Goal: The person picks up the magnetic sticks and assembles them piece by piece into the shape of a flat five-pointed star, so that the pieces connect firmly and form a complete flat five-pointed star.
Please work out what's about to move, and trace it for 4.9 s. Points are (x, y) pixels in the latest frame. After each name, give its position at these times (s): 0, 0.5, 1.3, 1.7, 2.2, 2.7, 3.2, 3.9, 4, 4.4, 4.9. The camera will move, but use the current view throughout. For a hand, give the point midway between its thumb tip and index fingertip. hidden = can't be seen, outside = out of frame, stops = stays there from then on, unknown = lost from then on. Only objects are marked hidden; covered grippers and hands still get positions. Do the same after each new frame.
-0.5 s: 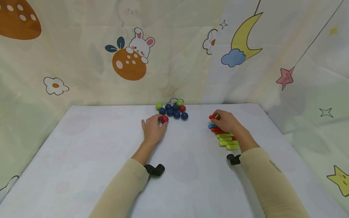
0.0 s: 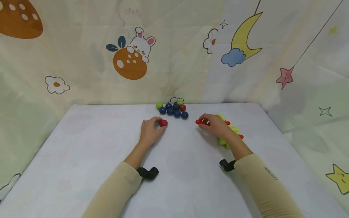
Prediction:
red magnetic ball: (164, 123) (166, 131) (170, 142) (173, 144) (170, 142) (168, 141) (168, 141) (166, 139) stops
red magnetic stick: (201, 122) (189, 130) (178, 137) (172, 136) (168, 132) (165, 131) (165, 132) (164, 130) stops
yellow-green magnetic stick: (221, 117) (221, 117) (221, 117) (221, 117) (221, 117) (220, 116) (219, 115) (200, 113) (198, 115) (187, 125) (176, 138)
left hand: (165, 123) (166, 132) (171, 143) (174, 145) (172, 144) (170, 142) (170, 142) (169, 140) stops
right hand: (200, 124) (188, 132) (178, 139) (173, 138) (178, 130) (211, 110) (224, 116) (204, 113) (201, 115) (190, 126) (178, 139)

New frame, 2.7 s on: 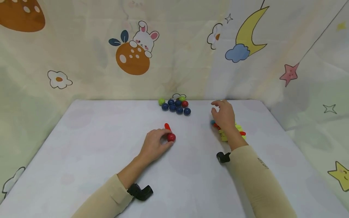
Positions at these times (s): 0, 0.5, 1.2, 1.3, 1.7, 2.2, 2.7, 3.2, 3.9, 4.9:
yellow-green magnetic stick: (224, 113) (223, 112) (205, 110) (203, 112) (192, 122) (180, 135) stops
dark blue magnetic ball: (187, 111) (187, 111) (187, 111) (187, 111) (187, 111) (187, 111) (187, 111) (187, 111) (190, 114) (190, 131)
right hand: (214, 107) (226, 113) (207, 110) (204, 112) (193, 123) (181, 136) (183, 125) (189, 110) (191, 113) (192, 130)

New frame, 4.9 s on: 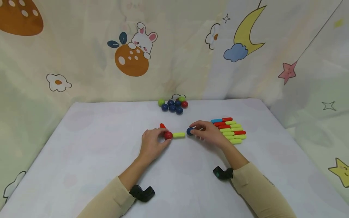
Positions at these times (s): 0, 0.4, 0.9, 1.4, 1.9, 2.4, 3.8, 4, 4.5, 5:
dark blue magnetic ball: (190, 131) (189, 133) (189, 134) (189, 134) (189, 134) (189, 134) (189, 133) (189, 133) (187, 136) (186, 143)
light blue magnetic stick: (216, 121) (216, 121) (216, 121) (216, 121) (212, 121) (213, 117) (193, 126) (192, 126) (192, 130) (195, 138)
right hand: (192, 130) (190, 132) (194, 127) (214, 118) (215, 122) (214, 118) (196, 121) stops

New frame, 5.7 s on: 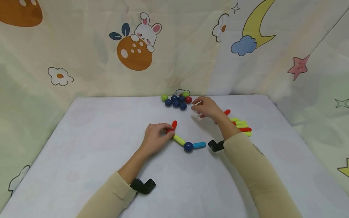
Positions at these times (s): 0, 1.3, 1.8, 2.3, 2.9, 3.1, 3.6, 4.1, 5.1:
dark blue magnetic ball: (188, 147) (183, 150) stops
light blue magnetic stick: (200, 145) (195, 151) stops
dark blue magnetic ball: (183, 106) (186, 113) (181, 118) stops
red magnetic stick: (227, 113) (227, 113) (227, 113) (227, 113) (227, 113) (227, 113) (223, 112) (219, 106) (190, 122)
right hand: (193, 106) (187, 111) (182, 116) (188, 115) (222, 108) (225, 110) (224, 113) (220, 107) (191, 122)

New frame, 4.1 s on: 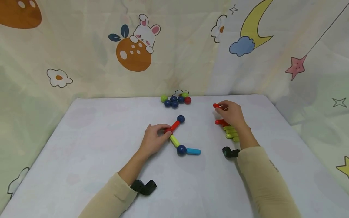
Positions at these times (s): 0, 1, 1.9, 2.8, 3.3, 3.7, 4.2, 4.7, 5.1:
red magnetic stick: (218, 106) (190, 122) stops
red magnetic ball: (188, 101) (188, 101) (188, 101) (188, 101) (188, 101) (188, 101) (188, 101) (194, 103) (195, 104)
right hand: (219, 107) (190, 123) (195, 122) (221, 122) (218, 121) (202, 109) (192, 104) (192, 102) (194, 104)

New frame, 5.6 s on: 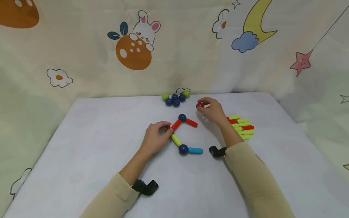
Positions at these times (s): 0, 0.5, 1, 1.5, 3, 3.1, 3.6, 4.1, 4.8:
red magnetic ball: (170, 130) (169, 132) (169, 134) (169, 136) (161, 148) (161, 148) (163, 150) (165, 151) (167, 153)
red magnetic stick: (177, 125) (179, 123) hidden hidden (159, 139) (159, 140) (160, 141) (162, 142) (163, 144)
yellow-green magnetic stick: (177, 140) (177, 140) (177, 141) (176, 142) (173, 149) (173, 149) (175, 150) (177, 150) (180, 151)
dark blue magnetic ball: (183, 150) (184, 150) (184, 150) (184, 151) (185, 150) (185, 150) (187, 149) (190, 150) (191, 149)
light blue magnetic stick: (196, 151) (196, 151) (196, 151) (196, 151) (192, 142) (192, 142) (193, 141) stops
dark blue magnetic ball: (182, 117) (183, 118) (183, 119) (182, 120) (157, 126) (157, 126) (158, 128) stops
red magnetic stick: (191, 123) (192, 123) (193, 123) (190, 122) (167, 124) (166, 124) stops
red magnetic ball: (200, 106) (204, 115) (208, 124) (203, 125) (176, 121) (175, 121) stops
red magnetic stick: (225, 119) (225, 119) (225, 119) (225, 119) (221, 120) (220, 120) (218, 114) (199, 115) (184, 121)
left hand: (173, 127) (185, 119) (190, 121) (188, 122) (164, 126) (164, 126) (164, 127) stops
right hand: (200, 104) (203, 113) (206, 123) (202, 124) (223, 120) (224, 120) (219, 115) (199, 117) (183, 124)

